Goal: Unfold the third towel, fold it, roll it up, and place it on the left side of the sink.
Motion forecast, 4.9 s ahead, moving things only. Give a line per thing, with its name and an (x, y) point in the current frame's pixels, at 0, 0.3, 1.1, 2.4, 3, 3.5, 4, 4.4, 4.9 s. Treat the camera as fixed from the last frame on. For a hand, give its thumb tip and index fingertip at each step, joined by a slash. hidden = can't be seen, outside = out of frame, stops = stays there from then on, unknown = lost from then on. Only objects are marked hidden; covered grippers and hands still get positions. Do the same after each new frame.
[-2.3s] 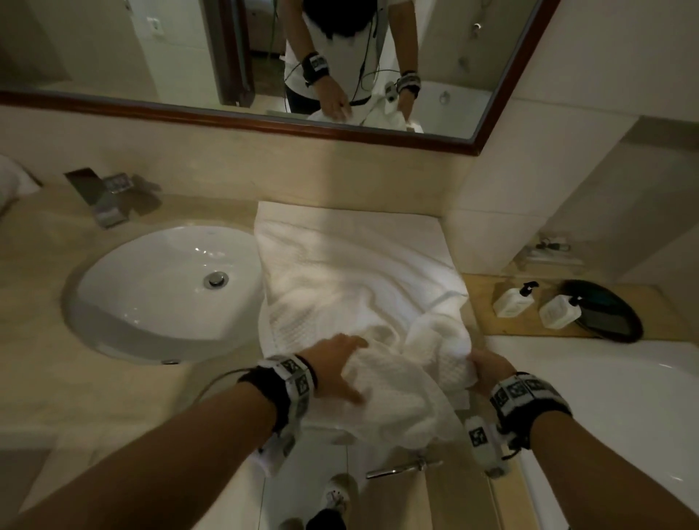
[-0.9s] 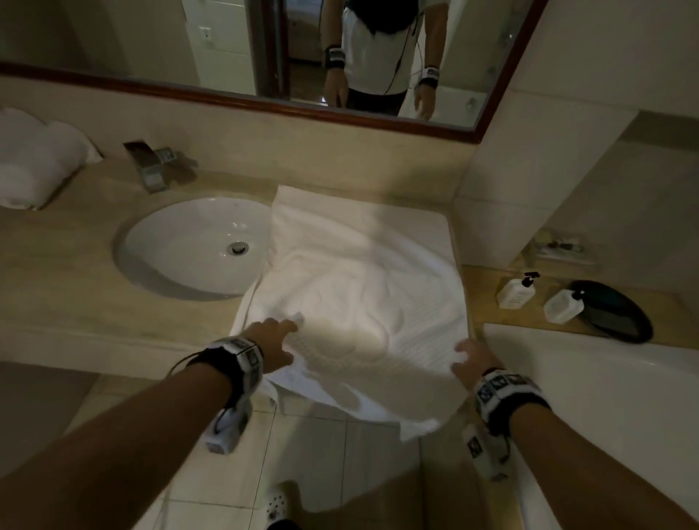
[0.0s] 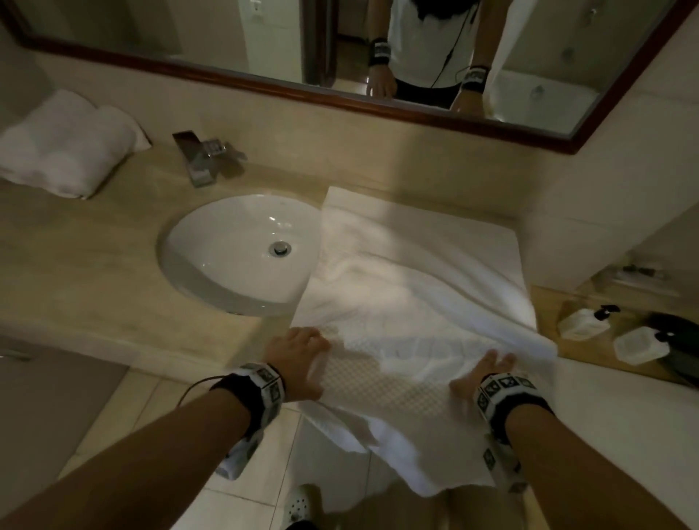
white textured towel: (415, 331) (414, 334) (412, 332) (415, 292) (424, 294) (414, 312) (412, 313) (361, 307) (390, 309)
left hand: (321, 388)/(330, 342) (275, 372)/(313, 338) (284, 379)/(276, 365) (393, 248)/(383, 216) (423, 255)/(420, 223) (434, 334)/(438, 320) (428, 327)/(418, 300) (297, 254)/(319, 292) (341, 307)/(335, 312)
right hand: (450, 377)/(497, 349) (452, 384)/(495, 351) (465, 403)/(459, 385) (456, 261)/(483, 246) (496, 288)/(517, 268) (517, 352)/(548, 361) (495, 311)/(489, 311) (301, 290)/(295, 301) (397, 346)/(413, 302)

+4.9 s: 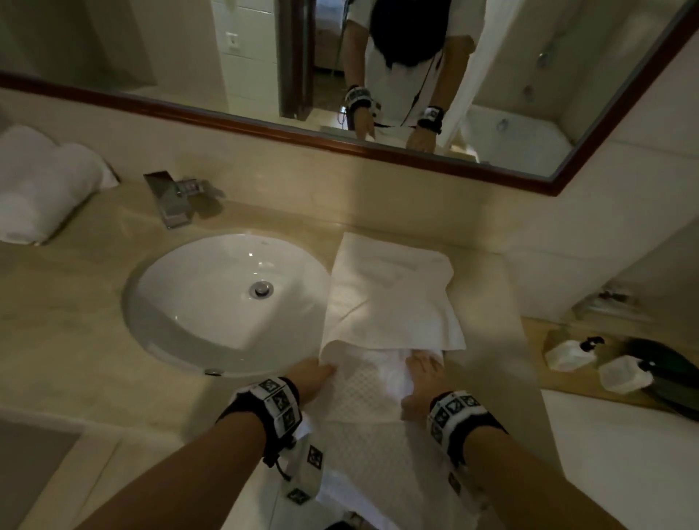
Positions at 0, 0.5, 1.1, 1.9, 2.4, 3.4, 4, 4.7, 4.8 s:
white textured towel: (388, 361) (421, 368) (418, 338) (422, 332) (420, 335) (421, 326) (432, 302) (418, 327) (418, 331)
left hand: (336, 362)/(328, 365) (373, 349)/(369, 360) (365, 349)/(354, 358) (381, 269)/(372, 273) (377, 269)/(369, 275) (413, 234)/(402, 237) (401, 204)/(402, 204) (411, 273)/(412, 252) (417, 301)/(420, 280)
right hand: (397, 403)/(411, 351) (466, 322)/(464, 337) (457, 269)/(463, 264) (478, 251)/(476, 255) (491, 242)/(493, 249) (481, 269)/(483, 265) (505, 209)/(500, 206) (429, 286)/(429, 279) (423, 300)/(423, 301)

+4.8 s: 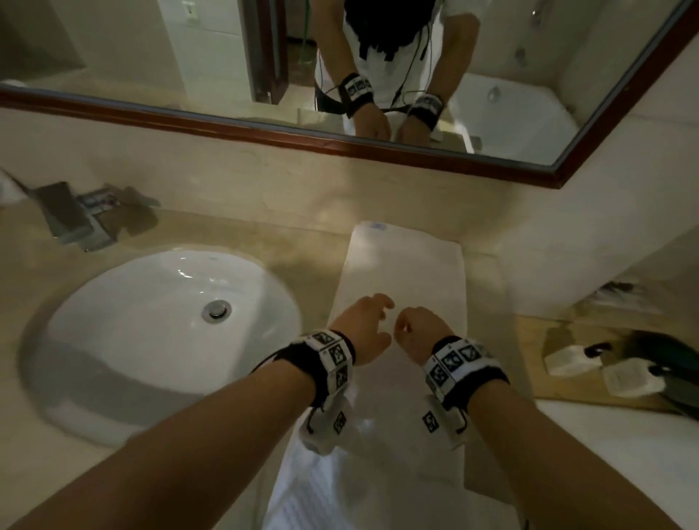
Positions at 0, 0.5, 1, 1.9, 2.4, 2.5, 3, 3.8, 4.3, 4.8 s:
white textured towel: (391, 369) (381, 429) (378, 437) (391, 392) (394, 404) (391, 408) (384, 433) (379, 451) (392, 391) (392, 412)
left hand: (388, 336)/(393, 305) (368, 495)/(347, 487) outside/(344, 491) (392, 437)/(395, 378) (389, 441)/(378, 388) (376, 432)/(373, 402) (351, 418)/(355, 411) outside/(337, 511) (352, 453)/(364, 392) outside/(364, 491)
right hand: (397, 329)/(398, 328) (385, 468)/(382, 461) (408, 472)/(406, 458) (423, 390)/(425, 359) (476, 504)/(468, 474) (474, 527)/(460, 469) outside outside/(416, 509) (416, 469)/(431, 402) outside

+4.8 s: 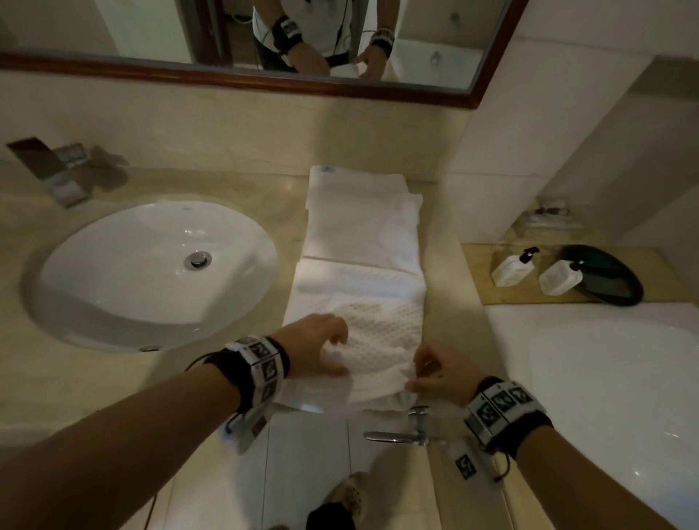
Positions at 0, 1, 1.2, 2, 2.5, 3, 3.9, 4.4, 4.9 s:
white textured towel: (358, 284) (355, 308) (350, 305) (356, 294) (355, 296) (352, 294) (357, 293) (359, 286) (363, 280)
left hand: (347, 373)/(343, 344) (287, 422)/(294, 408) (253, 447)/(288, 407) (295, 387)/(300, 380) (313, 393)/(329, 372) (323, 383)/(324, 367) (323, 389)/(332, 364) (334, 378)/(337, 356) (350, 375)/(347, 354)
right hand: (401, 393)/(414, 370) (392, 465)/(409, 444) (373, 457)/(382, 395) (403, 411)/(398, 380) (404, 389)/(410, 390) (389, 424)/(381, 394) (390, 376)/(388, 358) (389, 379)/(382, 365) (388, 395)/(381, 356)

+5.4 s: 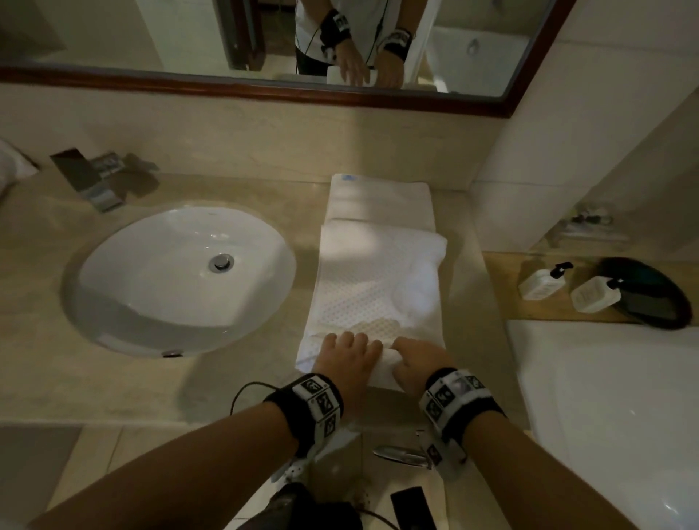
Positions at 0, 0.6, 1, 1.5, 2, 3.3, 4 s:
white textured towel: (378, 290) (377, 286) (375, 286) (375, 287) (376, 290) (372, 302) (376, 311)
left hand: (363, 387)/(373, 345) (364, 363)/(372, 329) (345, 371)/(362, 336) (350, 372)/(367, 332) (353, 359)/(358, 343) (370, 361)/(374, 318) (358, 371)/(374, 320)
right hand: (393, 362)/(394, 352) (385, 364)/(386, 337) (385, 362)/(386, 339) (382, 361)/(386, 340) (381, 369)/(381, 323) (381, 366)/(377, 333) (372, 369)/(384, 309)

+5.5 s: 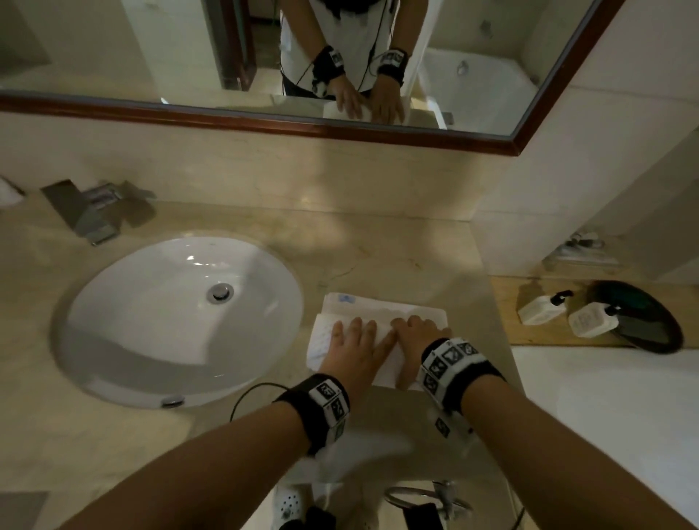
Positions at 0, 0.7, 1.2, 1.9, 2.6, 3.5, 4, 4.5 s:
white textured towel: (377, 341) (395, 342) (370, 342) (359, 326) (5, 327) outside (3, 221) outside
left hand: (378, 371)/(391, 325) (402, 364)/(376, 334) (372, 350)/(362, 334) (370, 354)/(337, 313) (1, 342)/outside outside (1, 230)/outside outside
right hand: (395, 387)/(392, 325) (399, 363)/(419, 343) (363, 343)/(384, 342) (355, 341)/(355, 327) outside/(9, 321) outside outside/(26, 226) outside/(41, 224)

